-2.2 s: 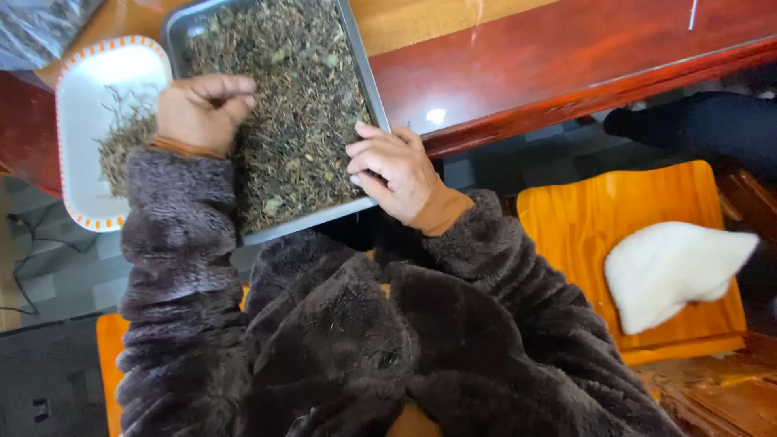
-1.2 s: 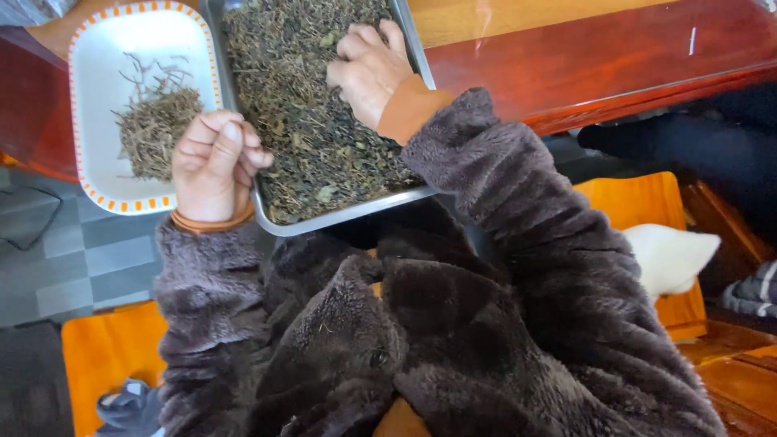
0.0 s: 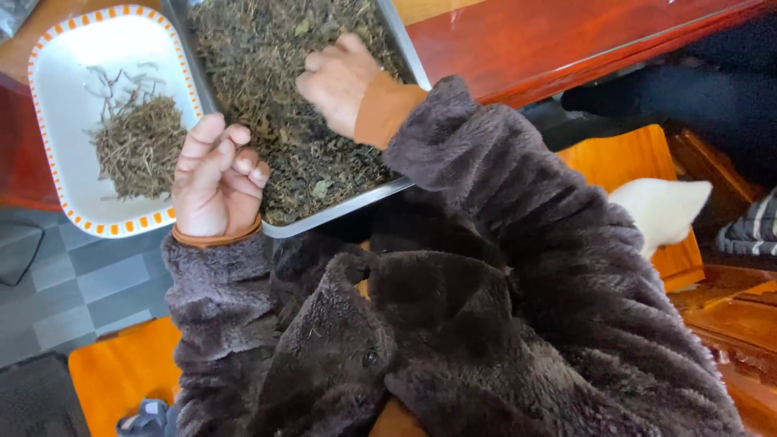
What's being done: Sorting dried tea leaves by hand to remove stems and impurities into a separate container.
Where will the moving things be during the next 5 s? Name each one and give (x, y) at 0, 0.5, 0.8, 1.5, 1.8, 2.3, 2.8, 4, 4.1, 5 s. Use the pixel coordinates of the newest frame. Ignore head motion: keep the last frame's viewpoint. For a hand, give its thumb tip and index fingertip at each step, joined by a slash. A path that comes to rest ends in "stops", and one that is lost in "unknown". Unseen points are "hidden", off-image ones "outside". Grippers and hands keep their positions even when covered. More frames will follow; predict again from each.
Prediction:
left hand: (227, 151)/(217, 121) (153, 70)/(153, 58) (220, 68)/(227, 54) (295, 89)/(285, 101) (278, 95)/(281, 101) (255, 116)/(274, 132) (249, 119)/(264, 126) (237, 122)/(236, 105) (238, 123)/(237, 105) (330, 113)/(331, 127)
right hand: (333, 107)/(319, 105) (361, 101)/(356, 113) (366, 131)/(350, 112) (359, 89)/(367, 88) (349, 85)/(354, 87) (332, 68)/(318, 77) (336, 71)/(321, 82) (308, 67)/(288, 72) (298, 65)/(302, 70) (369, 60)/(377, 71)

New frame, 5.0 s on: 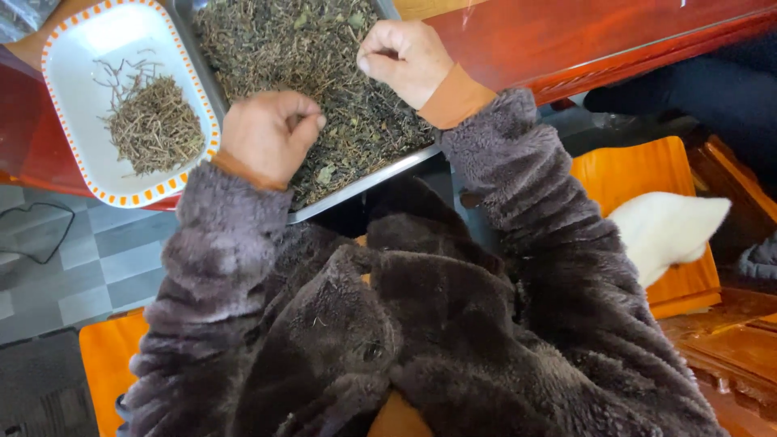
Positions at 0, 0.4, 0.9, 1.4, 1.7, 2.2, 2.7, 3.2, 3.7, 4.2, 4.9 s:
dark tea leaf with stem: (361, 61) (335, 90) (320, 92) hidden hidden hidden hidden hidden hidden hidden hidden
left hand: (319, 110)/(321, 124) (347, 102)/(338, 70) (317, 101)/(328, 95) (278, 79)/(303, 68) (187, 64)/(216, 46) (156, 102)/(88, 56) (317, 220)/(316, 209) (292, 227)/(301, 223) (286, 235)/(293, 228) (287, 246)/(290, 238) (283, 246)/(288, 238)
right hand: (361, 60)/(368, 71) (349, 87)/(341, 91) (319, 116)/(314, 117) (287, 67)/(294, 73) (317, 60)/(327, 84) (333, 118)/(351, 129) (357, 81)/(364, 96) (352, 86)/(358, 102) (318, 85)/(321, 96) (209, 120)/(217, 132) (294, 120)/(302, 132)

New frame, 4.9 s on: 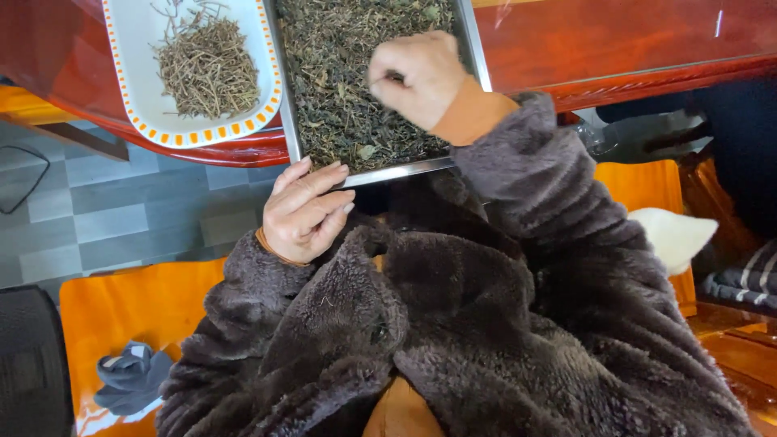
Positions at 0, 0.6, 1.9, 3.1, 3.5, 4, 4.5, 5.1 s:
left hand: (346, 202)/(351, 195) (301, 17)/(309, 29) (405, 42)/(391, 50) (388, 59)/(380, 55) (379, 64)/(380, 73) (331, 13)/(330, 12) (376, 71)/(365, 75) (361, 65)/(362, 74)
right hand: (371, 78)/(379, 91) (447, 97)/(453, 103) (457, 107)/(461, 113) stops

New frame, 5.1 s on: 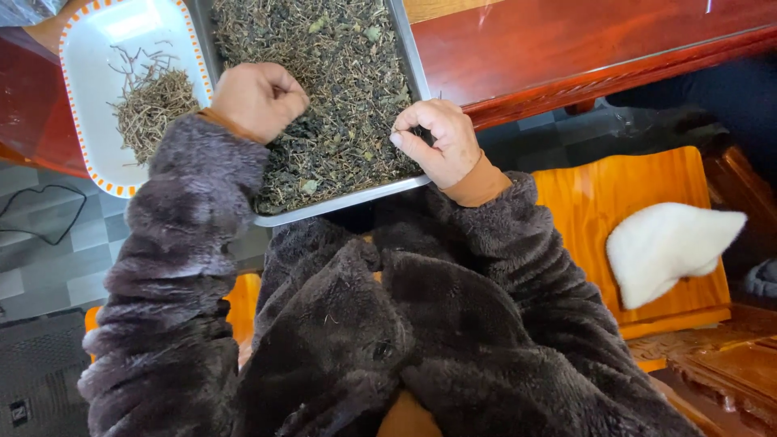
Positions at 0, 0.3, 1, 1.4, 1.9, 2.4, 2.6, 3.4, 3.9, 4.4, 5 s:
thin brown tea stem: (395, 131) (394, 127) (394, 128) (395, 129) (396, 134) (395, 133) (395, 133) (394, 128) (343, 97) hidden hidden
thin dried tea stem: hidden hidden hidden hidden hidden (308, 52) (308, 55) (262, 83) hidden hidden hidden
left hand: (303, 99)/(303, 107) (290, 89)/(297, 92) (222, 64)/(226, 58) (255, 27)/(250, 14) (303, 62)/(295, 56) (306, 67)/(305, 64) (306, 77)/(304, 69) (259, 48)/(267, 59) (330, 81)/(332, 81) (121, 50)/(112, 55) (277, 105)/(267, 106)
right hand: (394, 131)/(399, 137) (394, 129)/(398, 136) (395, 128)/(398, 135) (394, 128)/(398, 136) (396, 133)/(401, 139) (395, 134)/(401, 141) (394, 132)/(400, 140) (393, 128)/(397, 135) (332, 98)/(347, 102) (338, 102)/(330, 96) (352, 74)/(353, 90)

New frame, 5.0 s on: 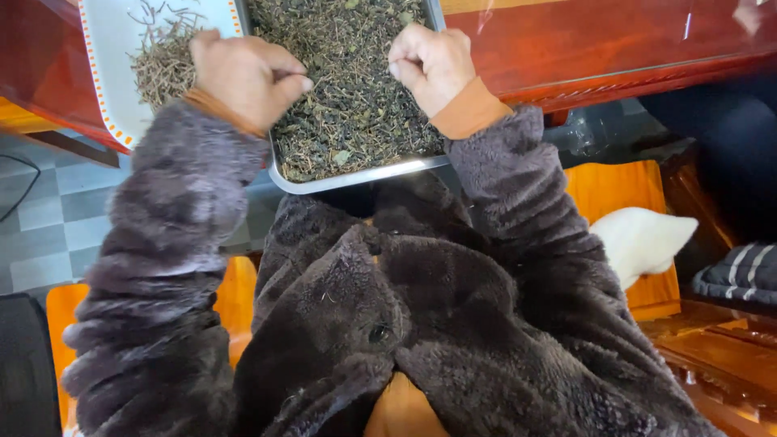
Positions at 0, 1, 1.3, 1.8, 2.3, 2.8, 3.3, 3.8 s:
pale dried tea stem: hidden hidden hidden hidden (422, 70) (422, 74) (402, 73) (372, 49)
left hand: (317, 79)/(306, 79) (345, 48)/(351, 33) (302, 29)/(312, 23) (325, 32)/(334, 39) (365, 32)/(353, 27) (366, 21)/(363, 21) (356, 31)/(353, 31) (348, 19)/(349, 25)
right hand: (395, 57)/(395, 72) (419, 60)/(420, 56) (429, 60)/(434, 68) (415, 49)/(431, 68) (427, 67)/(425, 79) (426, 71)/(426, 73) (404, 64)/(403, 66) (373, 43)/(377, 39)

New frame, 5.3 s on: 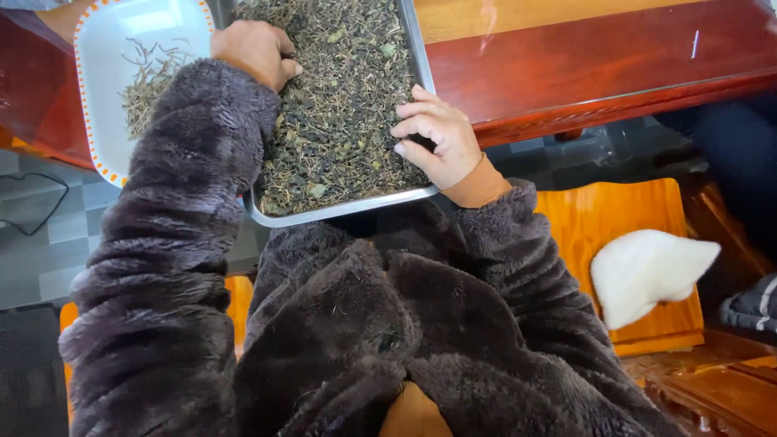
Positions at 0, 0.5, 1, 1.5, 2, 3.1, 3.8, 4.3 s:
left hand: (301, 63)/(291, 53) (322, 54)/(323, 52) (300, 83)/(303, 58) (263, 114)/(265, 82) (236, 98)/(242, 76) (265, 112)/(271, 90) (270, 121)/(276, 97) (331, 100)/(335, 86)
right hand: (396, 143)/(395, 133) (397, 144)/(396, 136) (392, 125)/(397, 133) (342, 90)/(348, 93) (365, 74)/(357, 81) (376, 76)/(372, 88) (361, 53)/(360, 69) (360, 77)/(362, 86)

